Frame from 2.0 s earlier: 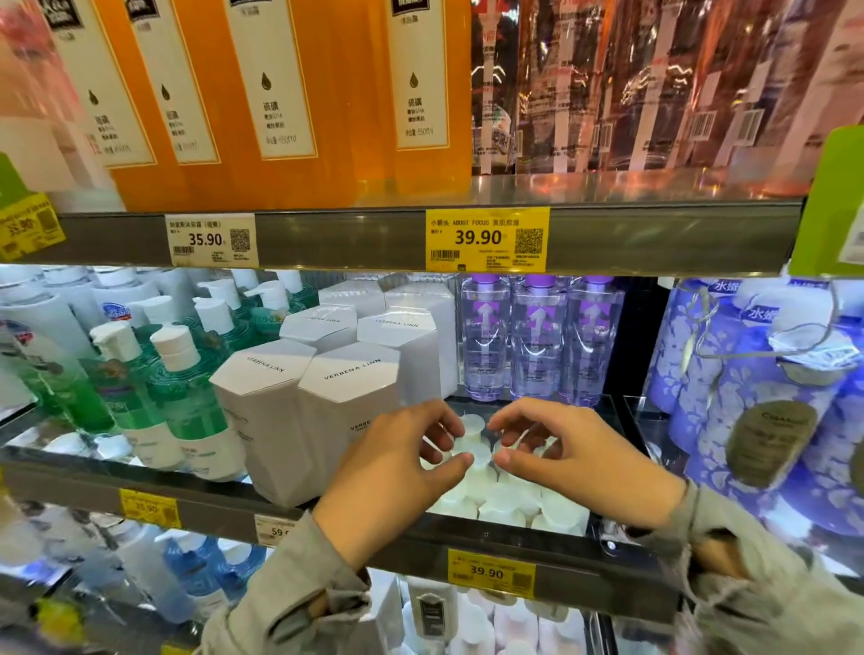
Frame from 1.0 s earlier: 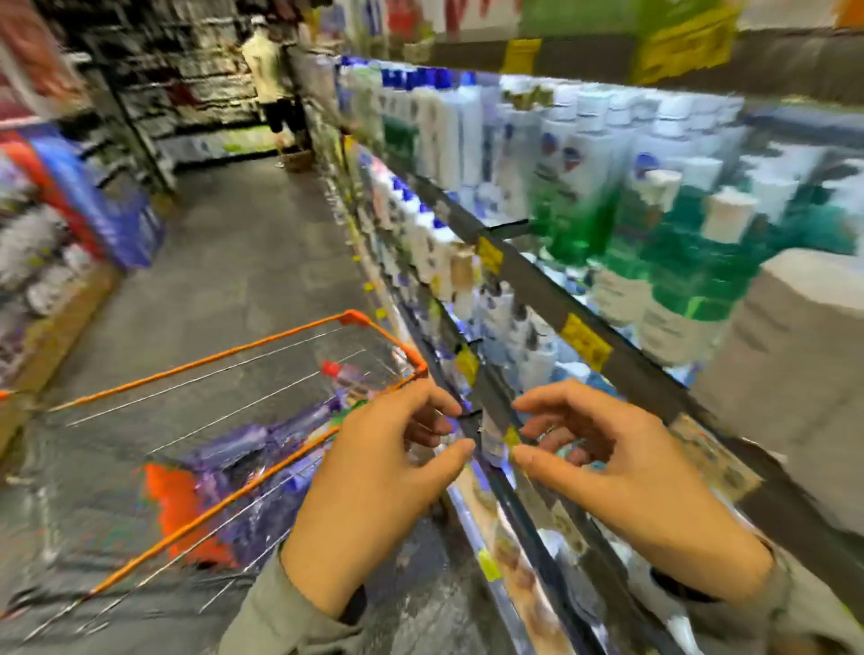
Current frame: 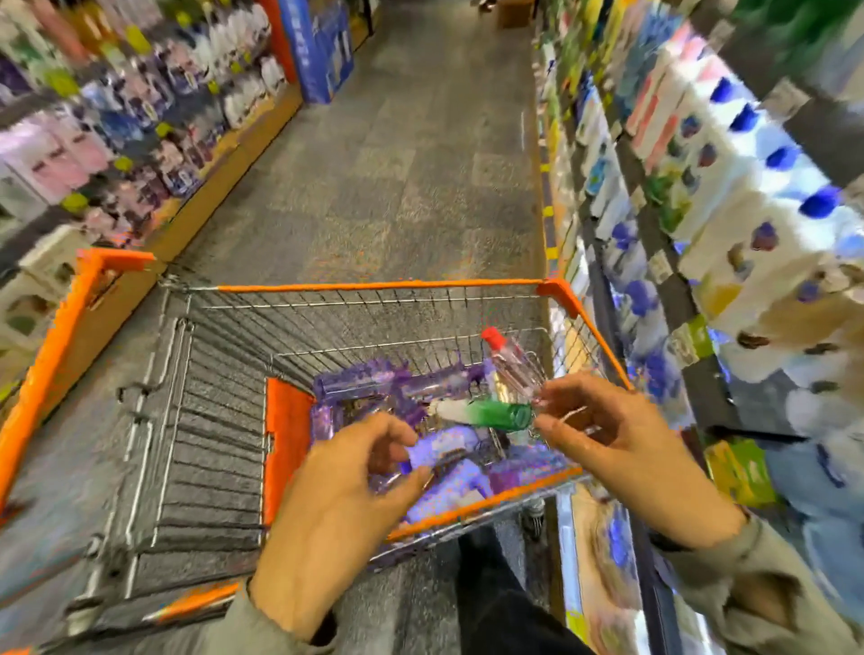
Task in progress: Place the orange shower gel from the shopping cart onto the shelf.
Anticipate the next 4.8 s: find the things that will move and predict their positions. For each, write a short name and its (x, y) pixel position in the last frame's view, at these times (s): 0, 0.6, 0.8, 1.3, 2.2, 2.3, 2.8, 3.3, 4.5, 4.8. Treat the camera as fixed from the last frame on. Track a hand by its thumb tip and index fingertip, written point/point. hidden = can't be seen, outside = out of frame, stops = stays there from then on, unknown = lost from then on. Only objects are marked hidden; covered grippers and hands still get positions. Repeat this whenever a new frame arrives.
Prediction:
lavender floral shower gel bottle with white pump: (445, 492) (445, 492) (445, 492) (445, 492) (442, 500) (442, 500) (443, 500) (443, 480) (442, 467) (444, 468)
left hand: (433, 480)/(427, 441) (442, 432)/(436, 419) (435, 449)/(423, 439) (420, 512)/(415, 504) (419, 547)/(409, 501) (417, 548)/(408, 502) (421, 542)/(406, 500) (418, 502)/(407, 479) (423, 474)/(409, 458) (419, 476)/(408, 459)
right hand: (537, 426)/(532, 404) (484, 388)/(476, 382) (466, 417)/(460, 408) (470, 484)/(458, 472) (485, 494)/(458, 481) (483, 496)/(455, 482) (482, 504)/(461, 488) (468, 493)/(456, 489) (463, 525)/(446, 518) (453, 521)/(452, 524)

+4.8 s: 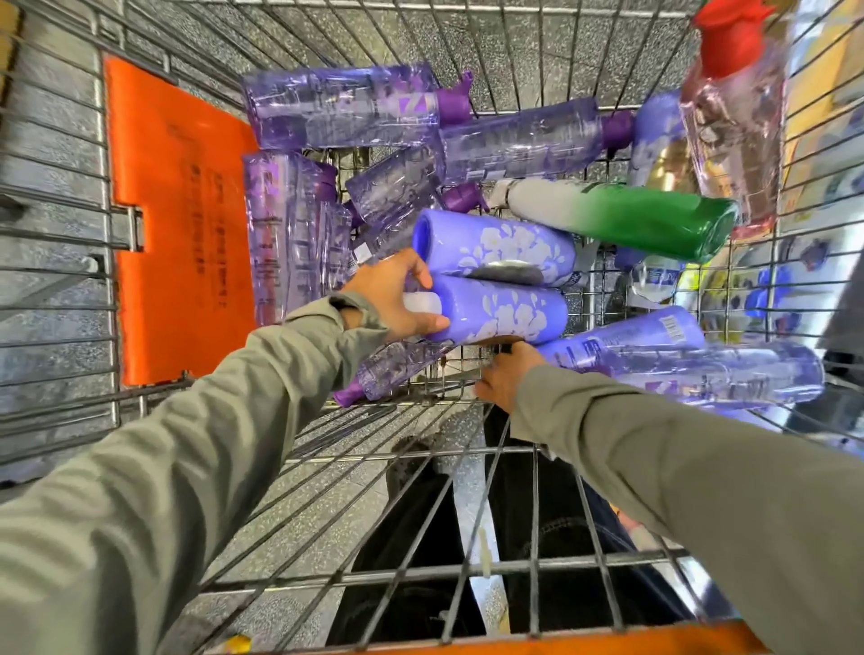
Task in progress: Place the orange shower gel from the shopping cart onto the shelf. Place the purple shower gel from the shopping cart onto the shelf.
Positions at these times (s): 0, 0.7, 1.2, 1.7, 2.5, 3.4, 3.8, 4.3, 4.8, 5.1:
lavender floral shower gel bottle with white pump: (494, 312) (500, 308) (511, 353) (499, 381) (491, 417) hidden hidden hidden hidden hidden
lavender floral shower gel bottle with white pump: (621, 339) (665, 329) (562, 325) (543, 345) (587, 349) hidden hidden hidden hidden hidden
left hand: (443, 321)/(427, 285) (492, 306)/(463, 287) (512, 293)/(478, 276) (498, 314)/(481, 311) (485, 307)/(481, 332) unknown
right hand: (491, 384)/(488, 376) (540, 370)/(511, 359) (564, 318)/(545, 296) (529, 334)/(521, 288) (585, 375)/(602, 329) unknown

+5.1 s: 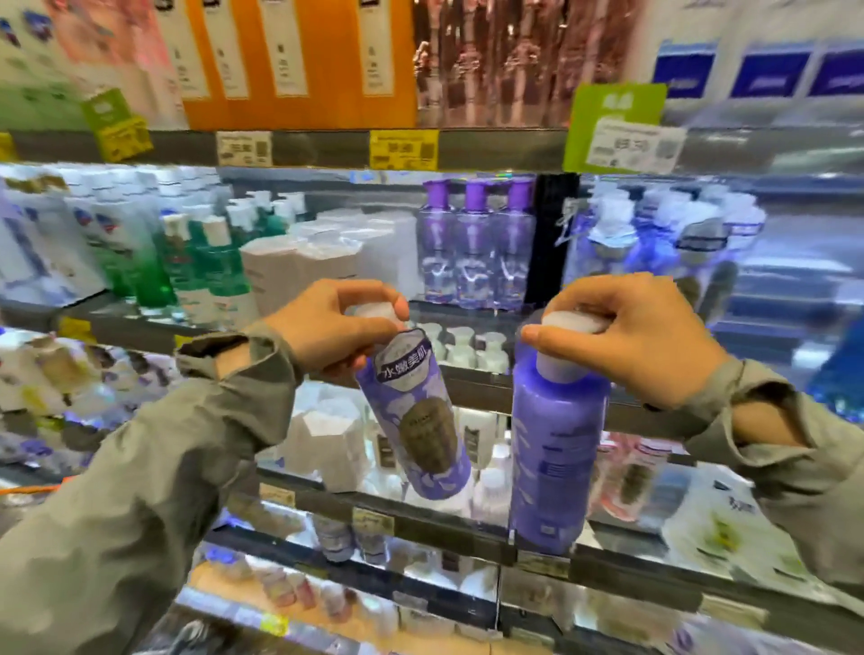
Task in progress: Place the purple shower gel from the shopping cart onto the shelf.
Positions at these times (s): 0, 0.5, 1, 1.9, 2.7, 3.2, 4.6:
lavender floral shower gel bottle with white pump: (417, 415) (546, 319) (628, 280) (668, 296) (666, 300) (662, 303) (629, 307)
lavender floral shower gel bottle with white pump: (556, 439) (674, 330) (782, 293) (773, 292) (783, 299) (770, 296) (745, 295)
left hand: (405, 325)/(410, 322) (556, 239)/(564, 236) (651, 192)/(657, 191) (692, 229)/(703, 231) (687, 229)/(696, 233) (686, 229)/(690, 231) (654, 339)/(611, 298)
right hand: (521, 332)/(539, 335) (672, 245)/(696, 246) (800, 190)/(825, 200) (768, 217)/(766, 223) (774, 227)/(810, 214) (784, 229)/(767, 209) (725, 323)/(753, 281)

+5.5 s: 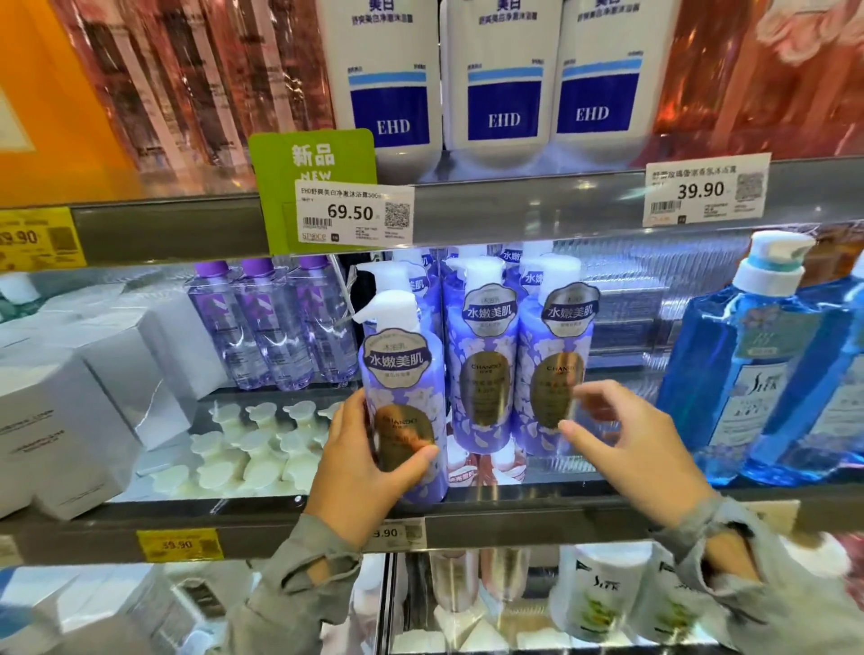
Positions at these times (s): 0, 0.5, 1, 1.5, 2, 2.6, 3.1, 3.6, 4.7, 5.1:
left hand: (434, 454)/(392, 394) (390, 460)/(377, 424) (90, 619)/(65, 587) unknown
right hand: (556, 425)/(564, 392) (497, 432)/(495, 417) (144, 584)/(148, 534) outside unknown

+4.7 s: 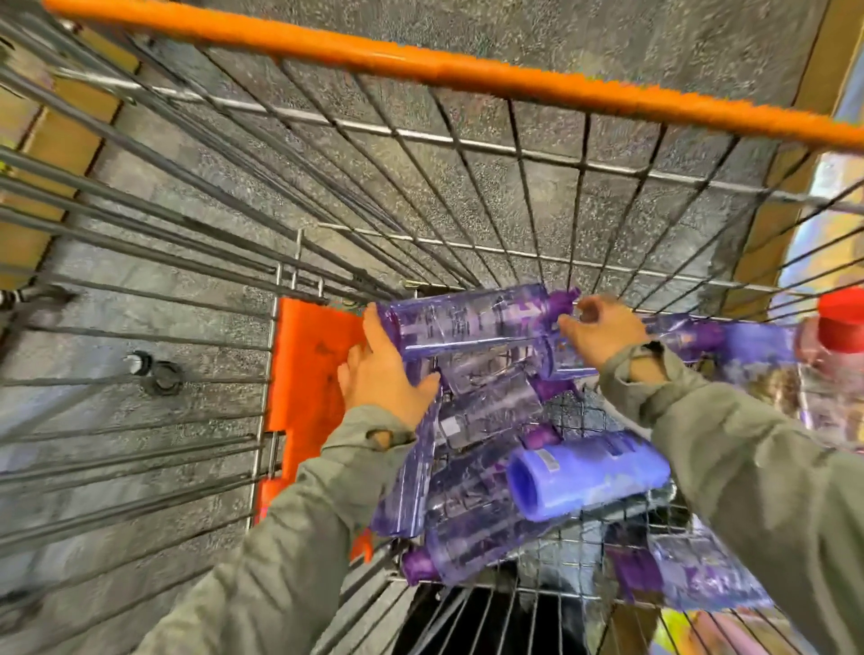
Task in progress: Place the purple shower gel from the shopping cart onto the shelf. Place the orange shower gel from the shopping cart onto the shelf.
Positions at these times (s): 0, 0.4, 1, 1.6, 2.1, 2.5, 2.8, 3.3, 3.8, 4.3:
clear purple pump bottle: (468, 320) (470, 324) (474, 337) (494, 366) (589, 386) (608, 458) (632, 506) outside hidden hidden
clear purple pump bottle: (409, 479) (409, 479) (409, 479) (401, 490) (404, 480) (426, 506) (466, 530) outside hidden hidden
left hand: (433, 370)/(368, 302) (434, 360)/(373, 313) (438, 380)/(398, 329) (440, 401)/(397, 335) (433, 378)/(432, 372) (472, 392)/(463, 407) (528, 382)/(514, 384) (689, 516)/(680, 625) unknown
right hand: (556, 314)/(574, 308) (550, 299)/(552, 313) (564, 300)/(578, 299) (600, 317)/(610, 347) (715, 353)/(715, 390) (688, 393)/(708, 426) (661, 405)/(692, 423) (843, 608)/outside unknown

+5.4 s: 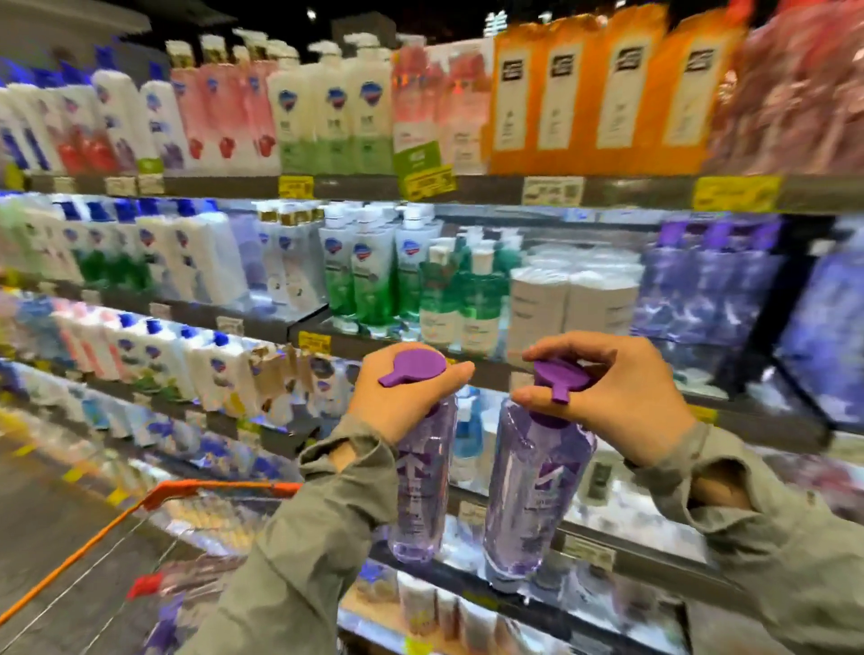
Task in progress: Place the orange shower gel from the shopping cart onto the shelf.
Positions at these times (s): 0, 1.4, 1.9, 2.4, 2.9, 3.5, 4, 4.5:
clear purple pump bottle: (536, 479) (863, 296) (788, 311) (779, 315) (765, 330) (755, 326) (755, 324) (732, 309)
clear purple pump bottle: (420, 470) (743, 305) (709, 313) (704, 314) (678, 319) (670, 304) (660, 297) (659, 300)
left hand: (471, 366)/(442, 387) (781, 237)/(759, 243) (746, 250)/(727, 255) (748, 288)/(693, 261) (705, 353)/(667, 315) (685, 337)/(655, 312) (675, 323)/(640, 300) (665, 327)/(633, 302)
right hand: (514, 403)/(518, 363) (859, 234)/outside (775, 254)/(783, 240) (781, 278)/(803, 240) (743, 347)/(762, 322) (730, 343)/(753, 320) (734, 344)/(755, 319) (702, 322)/(731, 307)

